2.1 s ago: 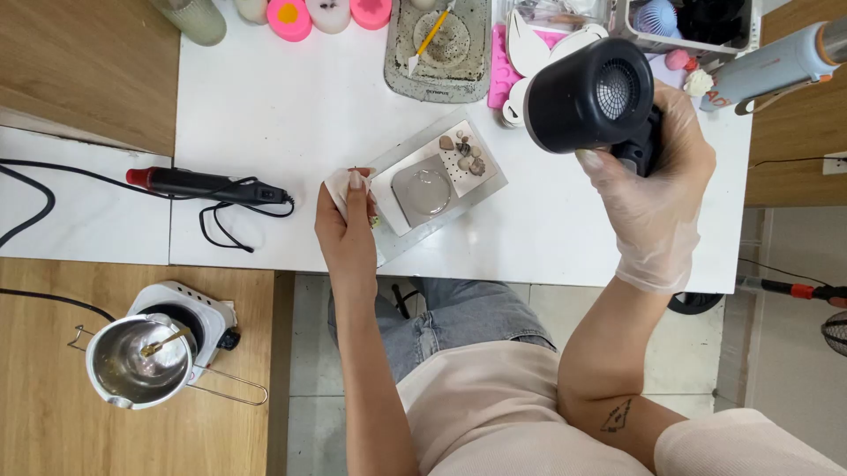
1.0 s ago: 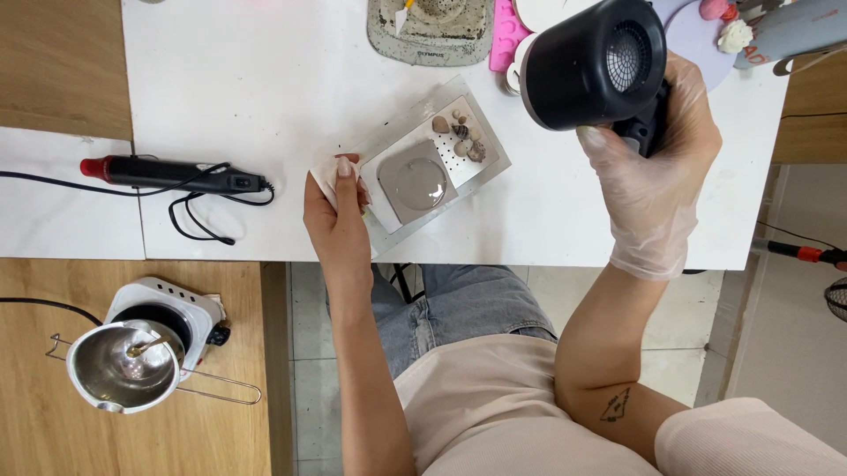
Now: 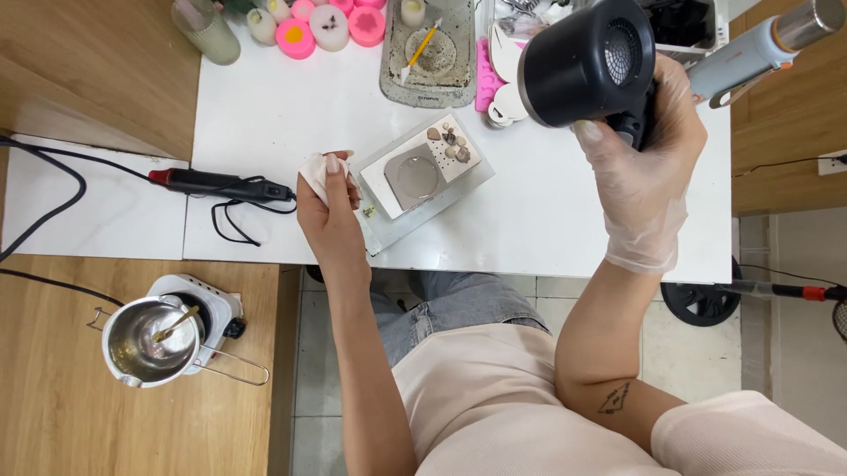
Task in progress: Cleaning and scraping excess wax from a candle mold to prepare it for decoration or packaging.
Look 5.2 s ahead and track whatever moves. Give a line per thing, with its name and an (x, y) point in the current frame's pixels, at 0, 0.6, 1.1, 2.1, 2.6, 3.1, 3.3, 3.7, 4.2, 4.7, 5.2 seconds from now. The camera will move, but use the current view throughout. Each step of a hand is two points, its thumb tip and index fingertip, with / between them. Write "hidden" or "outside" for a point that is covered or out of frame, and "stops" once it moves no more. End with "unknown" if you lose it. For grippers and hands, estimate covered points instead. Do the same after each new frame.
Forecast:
black handheld fan: (590, 66) (581, 84) (564, 92) (613, 74) (671, 39) outside outside outside outside outside hidden
white folded tissue: (316, 172) (299, 194) (298, 195) (294, 200) (300, 192) (324, 184) (329, 178) (328, 189) (341, 190) (345, 186) (352, 182)
left hand: (329, 160)/(349, 159) (312, 183)/(331, 176) (311, 183)/(331, 175) (307, 186)/(326, 179) (311, 177)/(330, 175) (337, 172)/(355, 171) (340, 163)/(358, 172) (339, 174)/(353, 183) (350, 175)/(365, 185) (355, 173)/(369, 184) (360, 169)/(372, 181)
right hand: (570, 116)/(610, 76) (566, 137)/(608, 83) (549, 149)/(589, 100) (589, 118)/(634, 70) (684, 59)/(665, 77) (580, 16)/(573, 21) (541, 8)/(542, 6) outside outside outside outside

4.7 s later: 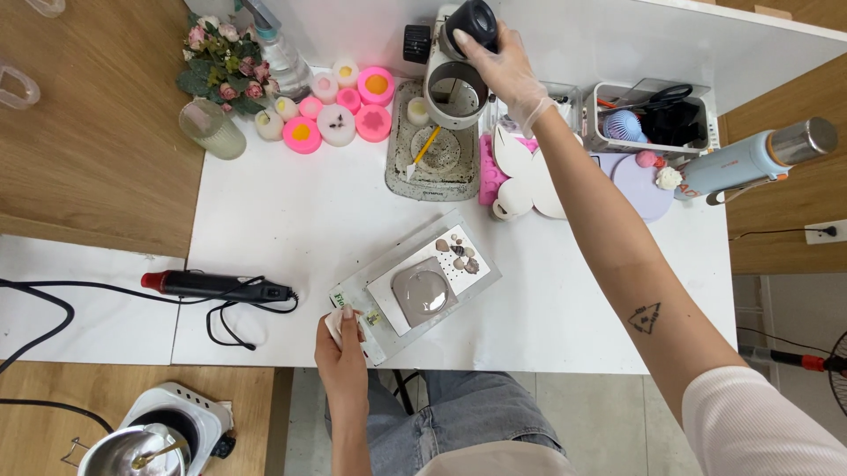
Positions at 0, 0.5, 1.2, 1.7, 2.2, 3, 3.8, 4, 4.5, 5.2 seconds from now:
white folded tissue: (335, 324) (342, 321) (342, 342) (356, 345) (349, 344) (362, 307) (364, 305) (364, 306) (362, 308) (292, 360)
square metal plate with round wax patch: (425, 291) (425, 291) (425, 291) (425, 291) (425, 291) (425, 291) (415, 293) (415, 292) (414, 293) (361, 321)
left hand: (346, 310)/(361, 318) (352, 307)/(365, 316) (360, 327)/(362, 331) (373, 331)/(363, 330) (355, 342)/(346, 332) (376, 296)/(376, 313) (380, 296)/(380, 317) (381, 295)/(377, 321) (380, 298)/(381, 318) (311, 345)/(319, 351)
right hand: (460, 36)/(477, 22) (440, 34)/(470, 39) (438, 51)/(470, 49) (508, 169)/(505, 161) (477, 327)/(468, 322) (454, 314)/(446, 319) (454, 308)/(448, 312) (454, 307)/(448, 310) (454, 308)/(448, 312) (403, 335)/(398, 336)

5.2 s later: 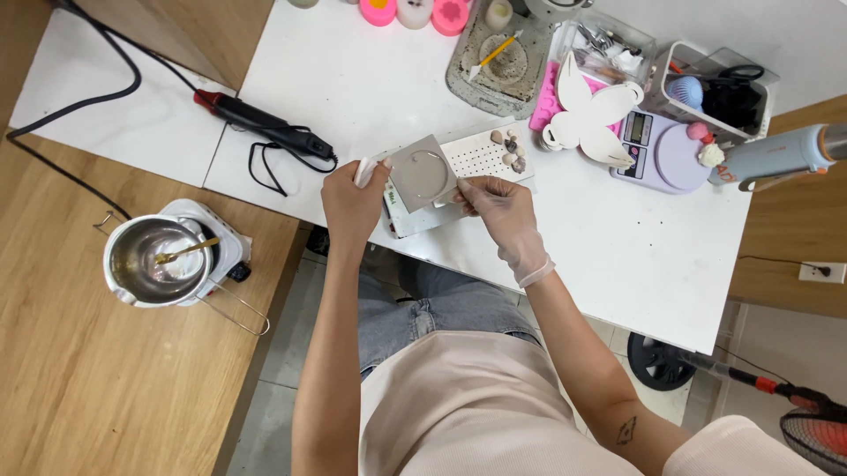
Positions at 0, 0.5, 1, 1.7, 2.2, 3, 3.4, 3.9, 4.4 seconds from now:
white folded tissue: (364, 172) (272, 228) (170, 286) (109, 330) (124, 343) (119, 363) (131, 352) (130, 351) (127, 344)
square metal plate with round wax patch: (422, 173) (338, 206) (230, 249) (154, 274) (152, 286) (139, 295) (146, 295) (150, 288) (136, 289)
left hand: (387, 160)/(386, 176) (288, 214)/(294, 232) (183, 273)/(195, 283) (120, 313)/(119, 311) (136, 325)/(124, 327) (114, 345)/(103, 343) (128, 342)/(118, 339) (135, 338)/(122, 336) (132, 333)/(117, 329)
right hand: (464, 184)/(456, 189) (377, 210)/(375, 214) (261, 238)/(265, 243) (178, 264)/(178, 255) (187, 277)/(165, 276) (182, 283)/(142, 286) (182, 283)/(148, 280) (172, 272)/(164, 263) (190, 256)/(198, 241)

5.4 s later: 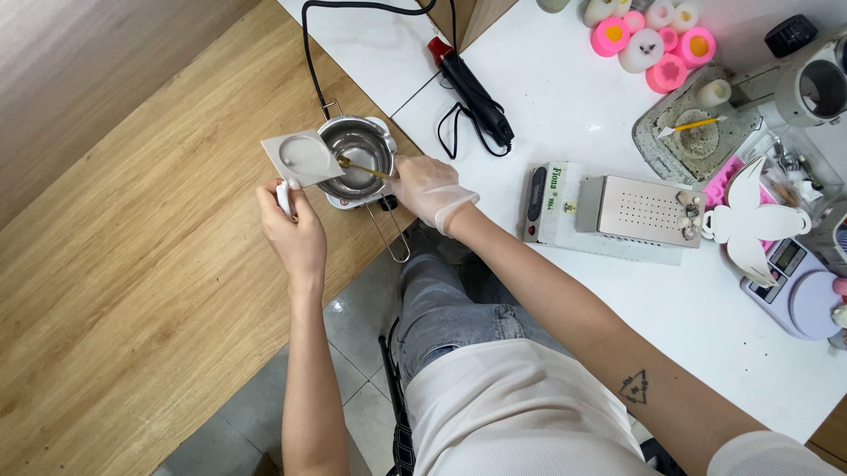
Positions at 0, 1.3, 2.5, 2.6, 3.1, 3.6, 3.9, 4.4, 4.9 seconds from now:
white folded tissue: (285, 197) (570, 159) (553, 214) (534, 210) (570, 159) (586, 166) (585, 171) (581, 177) (583, 178)
square metal plate with round wax patch: (303, 157) (643, 138) (612, 190) (618, 193) (618, 193) (618, 193) (618, 193) (612, 198) (612, 198)
yellow-handled scraper: (691, 126) (678, 127) (683, 241) (682, 244) (667, 245) (663, 239) (665, 239) (669, 234) (672, 234)
gold stirring spoon: (367, 169) (386, 149) stops
left hand: (293, 183)/(291, 192) (583, 157)/(582, 170) (573, 215)/(561, 208) (551, 208)/(545, 206) (576, 162)/(572, 164) (595, 152)/(582, 164) (591, 171)/(581, 169) (580, 180)/(581, 175) (580, 180)/(590, 172)
right hand: (384, 182)/(396, 179) (700, 145)/(693, 122) (652, 269)/(639, 266) (650, 269)/(638, 265) (636, 269)/(631, 260) (632, 261)/(626, 257) (631, 259)/(627, 255) (633, 257)/(633, 247) (640, 254)/(640, 247)

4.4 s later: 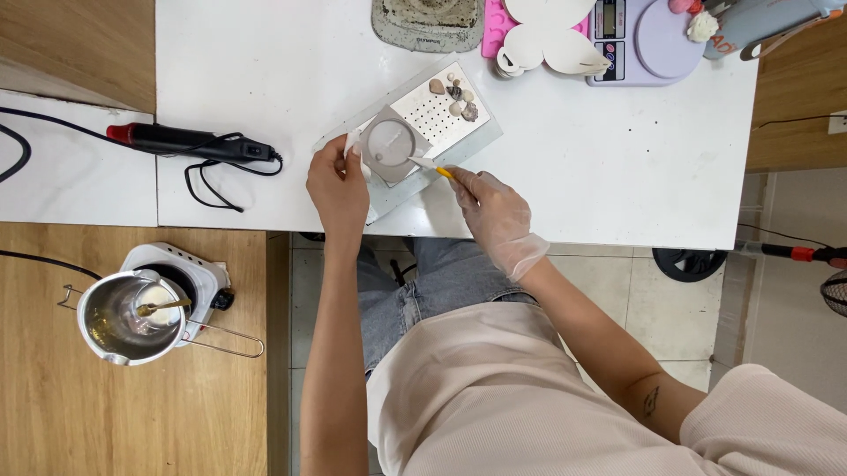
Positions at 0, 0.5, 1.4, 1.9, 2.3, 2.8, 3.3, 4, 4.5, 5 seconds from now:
white folded tissue: (353, 144) (356, 144) (353, 143) (349, 144) (345, 147) (345, 196) (363, 191) (362, 190) (369, 187) (376, 189)
square metal plate with round wax patch: (392, 144) (393, 144) (391, 146) (388, 148) (384, 144) (379, 151) stops
yellow-handled scraper: (441, 171) (447, 163) (443, 153) (436, 146) (448, 136) (443, 163) (434, 163) (438, 166) (443, 169) (432, 187)
left hand: (354, 150)/(353, 140) (353, 151)/(358, 131) (352, 149)/(356, 130) (351, 149)/(354, 131) (349, 151)/(348, 139) (334, 189)/(332, 185) (346, 196)/(352, 187) (355, 191)/(359, 180) (367, 185)/(362, 178) (372, 184)/(364, 189)
right hand: (454, 186)/(451, 171) (459, 176)/(459, 162) (461, 170)/(453, 151) (456, 159)/(450, 142) (462, 147)/(456, 139) (456, 177)/(453, 159) (446, 168)/(449, 161) (451, 175)/(454, 168) (455, 178)/(459, 173) (442, 197)/(447, 190)

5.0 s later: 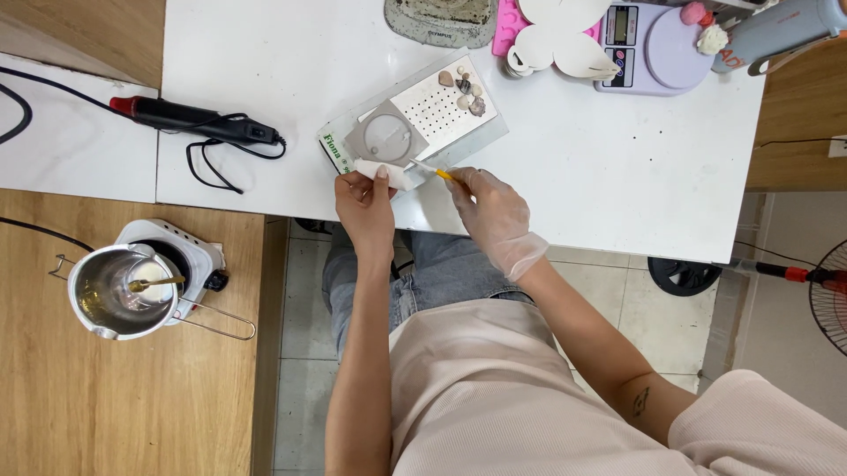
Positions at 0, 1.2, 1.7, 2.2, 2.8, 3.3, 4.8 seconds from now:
white folded tissue: (384, 175) (371, 177) (366, 175) (368, 165) (380, 178) (388, 190) (379, 187)
yellow-handled scraper: (441, 173) (429, 181) (403, 82) (419, 102) (431, 191) (432, 190) (416, 149)
left hand: (381, 169)/(373, 174) (368, 173)/(358, 177) (365, 172)/(361, 169) (367, 164)/(364, 163) (379, 175)/(369, 182) (389, 186)/(377, 194) (380, 182)/(368, 189)
right hand: (450, 184)/(455, 178) (439, 190)/(443, 180) (401, 90)/(413, 78) (416, 113)/(428, 111) (437, 201)/(439, 190) (441, 201)/(444, 191) (429, 160)/(428, 147)

